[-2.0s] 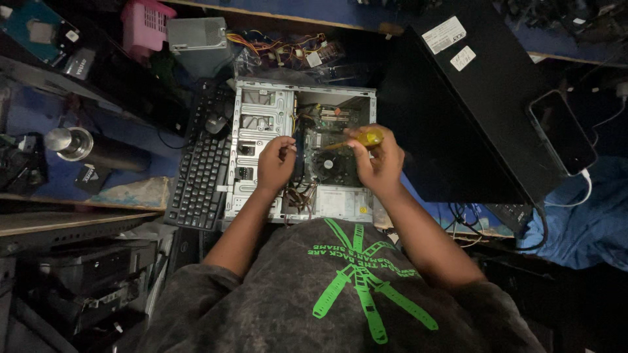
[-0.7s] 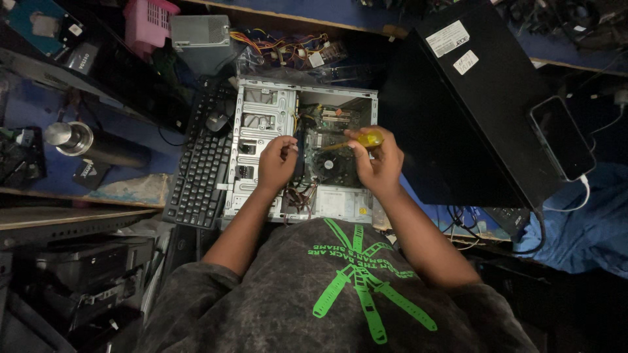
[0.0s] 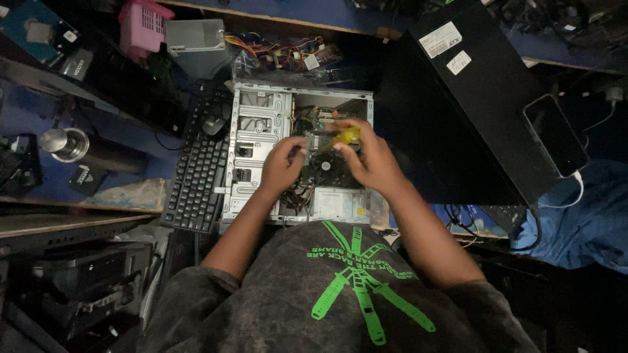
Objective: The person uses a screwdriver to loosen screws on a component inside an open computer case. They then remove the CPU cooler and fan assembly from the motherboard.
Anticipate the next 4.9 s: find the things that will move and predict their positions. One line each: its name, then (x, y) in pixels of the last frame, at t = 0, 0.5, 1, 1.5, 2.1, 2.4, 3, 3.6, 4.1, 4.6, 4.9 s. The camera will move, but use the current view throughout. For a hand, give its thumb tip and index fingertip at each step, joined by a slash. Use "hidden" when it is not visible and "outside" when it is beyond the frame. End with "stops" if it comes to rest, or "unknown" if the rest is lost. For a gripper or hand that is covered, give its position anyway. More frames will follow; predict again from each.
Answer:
yellow-handled screwdriver: (339, 141) (330, 130) (334, 123) (338, 128) (331, 127) (330, 132) (322, 135) (327, 128) (331, 137) (413, 171) (381, 173)
left hand: (304, 150)/(305, 141) (320, 142)/(322, 133) (325, 143)/(327, 130) (324, 145)/(324, 135) (322, 146)/(323, 137) (322, 146)/(321, 137) (319, 149)/(322, 141) (320, 148)/(319, 135) (320, 145)/(319, 133) (322, 170)/(320, 147) (321, 170)/(320, 152)
right hand: (338, 147)/(343, 123) (323, 140)/(331, 112) (328, 125)/(346, 106) (327, 134)/(337, 116) (330, 138)/(338, 107) (324, 142)/(328, 116) (332, 143)/(321, 117) (332, 137)/(335, 108) (327, 147)/(328, 127) (401, 160)/(415, 137) (376, 173)/(384, 163)

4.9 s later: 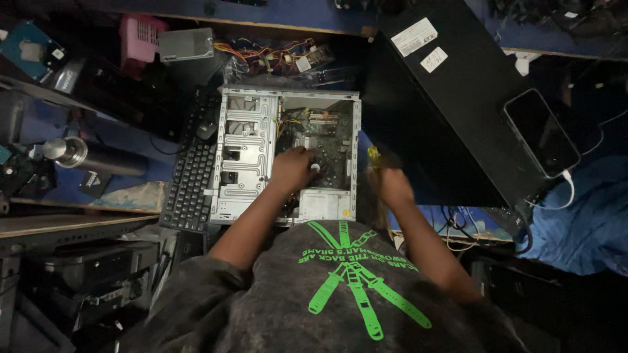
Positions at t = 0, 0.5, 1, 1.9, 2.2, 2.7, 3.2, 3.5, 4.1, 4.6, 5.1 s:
yellow-handled screwdriver: (376, 175) (368, 168) (369, 172) (361, 156) (361, 156) (361, 156) (361, 156) hidden hidden hidden hidden
left hand: (315, 172)/(314, 154) (296, 174)/(299, 162) (295, 173)/(298, 163) (297, 169)/(303, 164) (297, 169)/(300, 164) (298, 173)/(306, 168) (291, 168)/(296, 159) (293, 165)/(297, 157) (295, 161)/(296, 132) (296, 168)/(299, 139) (295, 167)/(298, 141)
right hand: (371, 174)/(379, 165) (366, 166)/(370, 161) (361, 163)/(371, 155) (329, 168)/(323, 164) (325, 165)/(326, 161) (325, 169)/(315, 159) (327, 180)/(313, 163) (322, 171)/(323, 166) stops

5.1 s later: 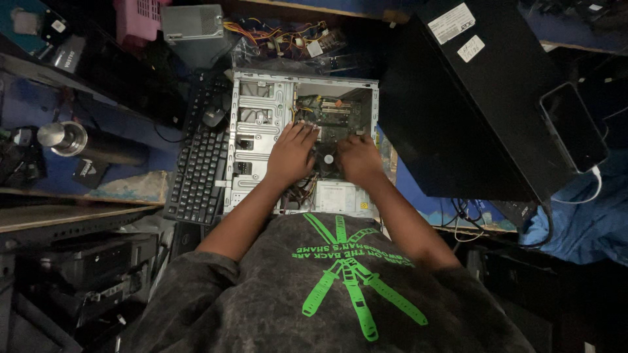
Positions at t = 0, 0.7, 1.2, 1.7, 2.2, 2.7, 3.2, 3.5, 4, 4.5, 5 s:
left hand: (311, 156)/(315, 129) (315, 155)/(316, 130) (314, 154)/(316, 132) (313, 154)/(316, 133) (314, 153)/(315, 133) (313, 153)/(315, 134) (313, 153)/(315, 135) (311, 153)/(313, 135) (305, 146)/(307, 134) (300, 142)/(304, 135) (301, 144)/(302, 140)
right hand: (341, 162)/(342, 157) (343, 160)/(340, 155) (345, 165)/(334, 156) (341, 159)/(342, 157) (339, 158)/(330, 149) (343, 161)/(340, 158) (342, 157)/(333, 150) (341, 157)/(342, 156) (337, 158)/(329, 153) (333, 152)/(329, 145) (332, 161)/(326, 136)

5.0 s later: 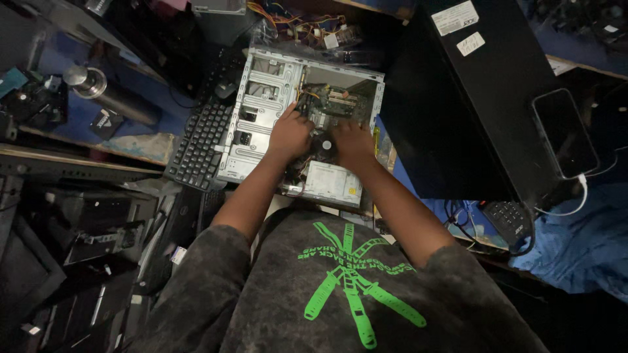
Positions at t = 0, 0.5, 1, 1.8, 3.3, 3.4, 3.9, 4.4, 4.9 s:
CPU cooler with fan and heatsink: (326, 145) (321, 140) (342, 124) (372, 148) (382, 162) (379, 159) (387, 184) (360, 142) (340, 117)
left hand: (307, 134)/(308, 130) (306, 133)/(313, 120) (306, 128)/(294, 106) (358, 194)/(348, 125) (360, 203)/(357, 150) (360, 199)/(360, 149) (354, 236)/(377, 179) (319, 153)/(368, 141) (302, 125)/(350, 131)
right hand: (336, 155)/(332, 129) (332, 156)/(329, 139) (342, 143)/(345, 101) (376, 191)/(385, 127) (382, 199)/(407, 150) (381, 193)/(406, 147) (401, 247)/(438, 167) (372, 188)/(414, 147) (427, 223)/(407, 209)

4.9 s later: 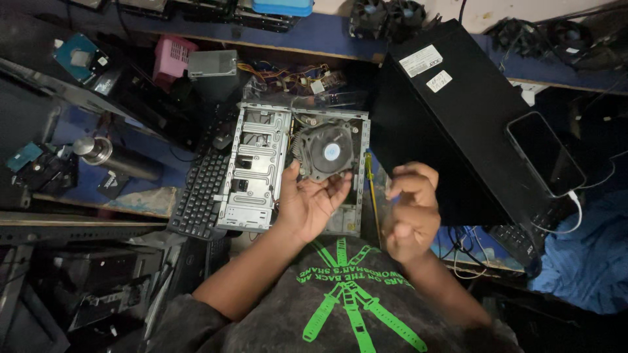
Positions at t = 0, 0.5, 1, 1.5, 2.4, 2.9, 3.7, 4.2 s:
CPU cooler with fan and heatsink: (325, 151) (329, 161) (321, 147) (335, 159) (326, 154) (332, 161) (330, 161) (314, 151)
left hand: (293, 161)/(336, 162) (298, 169)/(339, 167) (310, 172)/(323, 153) (325, 189)/(305, 144) (298, 166)/(325, 157) (301, 168)/(338, 165) (297, 170)/(334, 167) (285, 165)/(325, 163)
right hand: (399, 227)/(386, 220) (345, 198)/(354, 156) (376, 229)/(381, 251) (348, 229)/(360, 241) (349, 216)/(346, 207) (334, 217)/(354, 158) (338, 218)/(351, 161) (341, 269)/(364, 269)

